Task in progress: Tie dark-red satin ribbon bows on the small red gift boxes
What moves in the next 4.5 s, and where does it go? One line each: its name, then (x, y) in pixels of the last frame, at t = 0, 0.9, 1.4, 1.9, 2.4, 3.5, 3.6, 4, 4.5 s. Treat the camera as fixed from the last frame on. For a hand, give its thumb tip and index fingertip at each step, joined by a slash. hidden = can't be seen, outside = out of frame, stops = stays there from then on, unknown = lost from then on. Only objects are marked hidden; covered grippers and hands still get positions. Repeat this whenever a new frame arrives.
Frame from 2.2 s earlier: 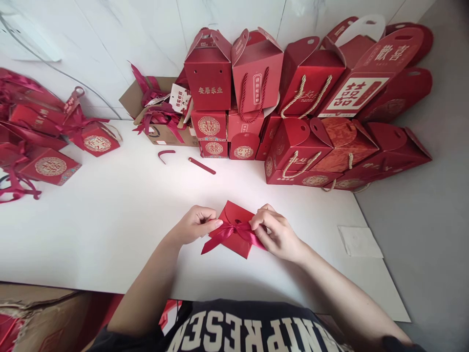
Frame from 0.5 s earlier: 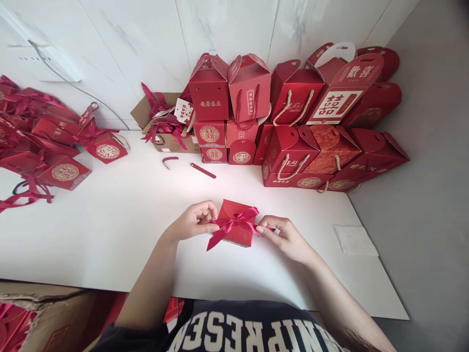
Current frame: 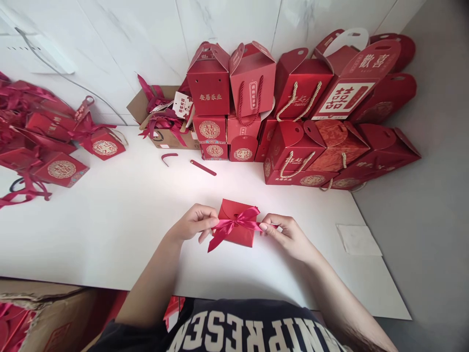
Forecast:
left hand: (219, 220)/(210, 231) (226, 218)/(206, 224) (230, 223)/(205, 219) (231, 224)/(205, 220) (212, 230)/(204, 249) (212, 244)/(209, 236) (207, 226)/(204, 217) (223, 232)/(221, 222) (235, 223)/(209, 220)
right hand: (262, 225)/(265, 236) (272, 224)/(270, 222) (217, 272)/(204, 262) (240, 293)/(224, 286) (251, 213)/(246, 208) (246, 202)/(259, 221) (245, 204)/(259, 220) (261, 206)/(256, 203) (233, 256)/(217, 245)

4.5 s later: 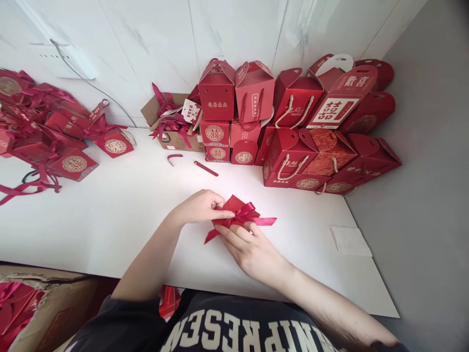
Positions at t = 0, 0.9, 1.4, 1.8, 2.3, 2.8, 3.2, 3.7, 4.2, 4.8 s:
small red gift box with satin bow: (235, 214) (236, 223) (238, 224) (238, 225) (238, 223) (233, 204) (232, 204) (136, 155) (100, 148) (92, 136)
left hand: (235, 215)/(211, 212) (235, 223)/(211, 218) (237, 219)/(210, 219) (230, 227)/(217, 229) (226, 237)/(222, 252) (223, 211)/(220, 207) (234, 225)/(208, 182) (150, 171)/(124, 155) (136, 167)/(81, 162) (218, 102)/(202, 62)
right hand: (231, 246)/(217, 236) (273, 222)/(268, 224) (256, 247)/(259, 263) (277, 206)/(272, 211) (252, 206)/(254, 214) (249, 197)/(239, 200) (269, 197)/(265, 168) (218, 254)/(211, 252) (211, 256)/(207, 256) (209, 256)/(204, 252)

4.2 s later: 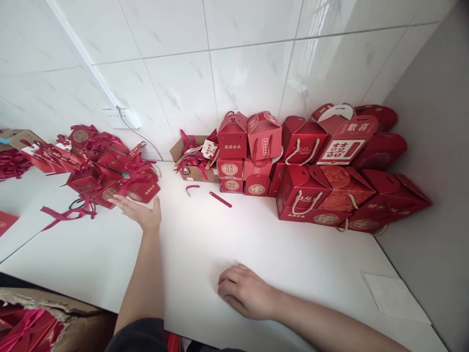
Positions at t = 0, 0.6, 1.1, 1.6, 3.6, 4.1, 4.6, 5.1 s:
small red gift box with gold rope handle: (308, 191) (308, 191) (303, 187) (300, 187) (244, 226) stops
dark-red satin ribbon: hidden hidden hidden hidden (199, 202) (251, 200) (283, 207) (264, 195)
loose dark-red satin ribbon strand: hidden hidden hidden hidden (189, 175) (193, 192) stops
left hand: (163, 198)/(123, 193) (236, 145)/(224, 118) (287, 190)/(282, 170) (287, 186)/(286, 170) (199, 200)/(199, 204) (250, 198)/(253, 187) (263, 227)/(260, 233) (241, 195)/(235, 204)
right hand: (226, 298)/(222, 297) (224, 297)/(219, 292) (315, 186)/(317, 180) (305, 191)/(318, 177) (277, 220)/(269, 219) (266, 197)/(259, 199) (332, 167)/(326, 180) (354, 169)/(356, 166)

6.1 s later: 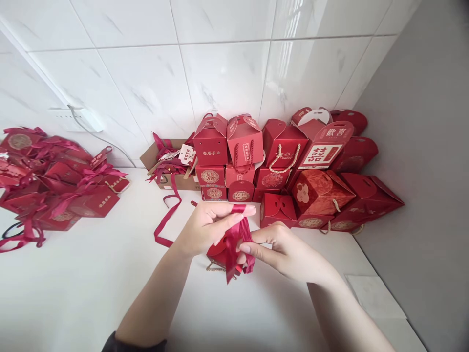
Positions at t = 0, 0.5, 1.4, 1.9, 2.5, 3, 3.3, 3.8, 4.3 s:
dark-red satin ribbon: (238, 238) (257, 242) (243, 222) (237, 221) (254, 235) (246, 213) (239, 216) (224, 217) (233, 212)
left hand: (243, 216)/(251, 208) (240, 213)/(250, 210) (241, 235)/(260, 222) (224, 215)/(245, 200) (237, 246)/(262, 249) (235, 227)/(258, 216) (230, 206)/(242, 194) (217, 185)/(223, 181) (236, 202)/(244, 194)
right hand: (243, 249)/(243, 267) (270, 270)/(253, 290) (252, 221)/(248, 244) (234, 255)/(228, 276) (271, 226)/(247, 230) (255, 218)/(240, 211) (238, 226)/(245, 242) (228, 242)/(238, 258) (232, 227)/(230, 228)

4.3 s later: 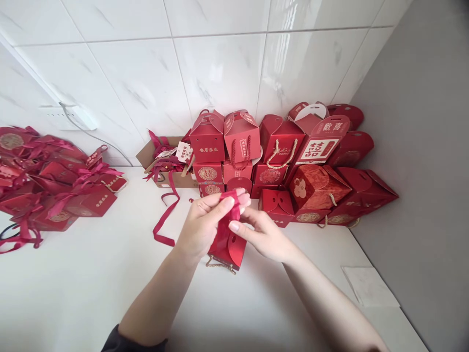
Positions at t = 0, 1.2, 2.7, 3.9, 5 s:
dark-red satin ribbon: (231, 208) (277, 215) (307, 279) (292, 254) (274, 280)
left hand: (234, 198)/(241, 190) (254, 224)/(259, 239) (255, 292)/(264, 279) (227, 240)/(232, 232) (227, 247)/(227, 217)
right hand: (229, 223)/(228, 224) (293, 187)/(279, 169) (280, 216)/(295, 240) (340, 193)/(333, 198) (240, 260)/(251, 268)

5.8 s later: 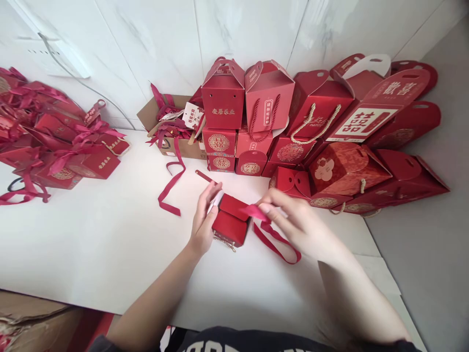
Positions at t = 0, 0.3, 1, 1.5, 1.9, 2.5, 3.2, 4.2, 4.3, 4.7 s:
dark-red satin ribbon: (271, 235) (275, 242) (266, 241) (257, 236) (258, 234) (262, 262) (263, 263) (258, 249) (261, 260) (266, 249)
left hand: (216, 207)/(213, 182) (225, 220)/(237, 217) (235, 224)/(244, 217) (217, 212)/(225, 207) (219, 213)/(219, 198) (211, 209)/(214, 200) (219, 204)/(218, 208) (222, 214)/(214, 217) (220, 214)/(204, 223) (211, 212)/(200, 223)
right hand: (264, 208)/(269, 220) (270, 219)/(284, 232) (260, 216)/(269, 228) (251, 211)/(249, 220) (256, 205)/(246, 215) (228, 214)/(225, 225) (227, 216)/(228, 229) (256, 226)/(255, 223) (255, 234)/(258, 229) (250, 232)/(255, 229)

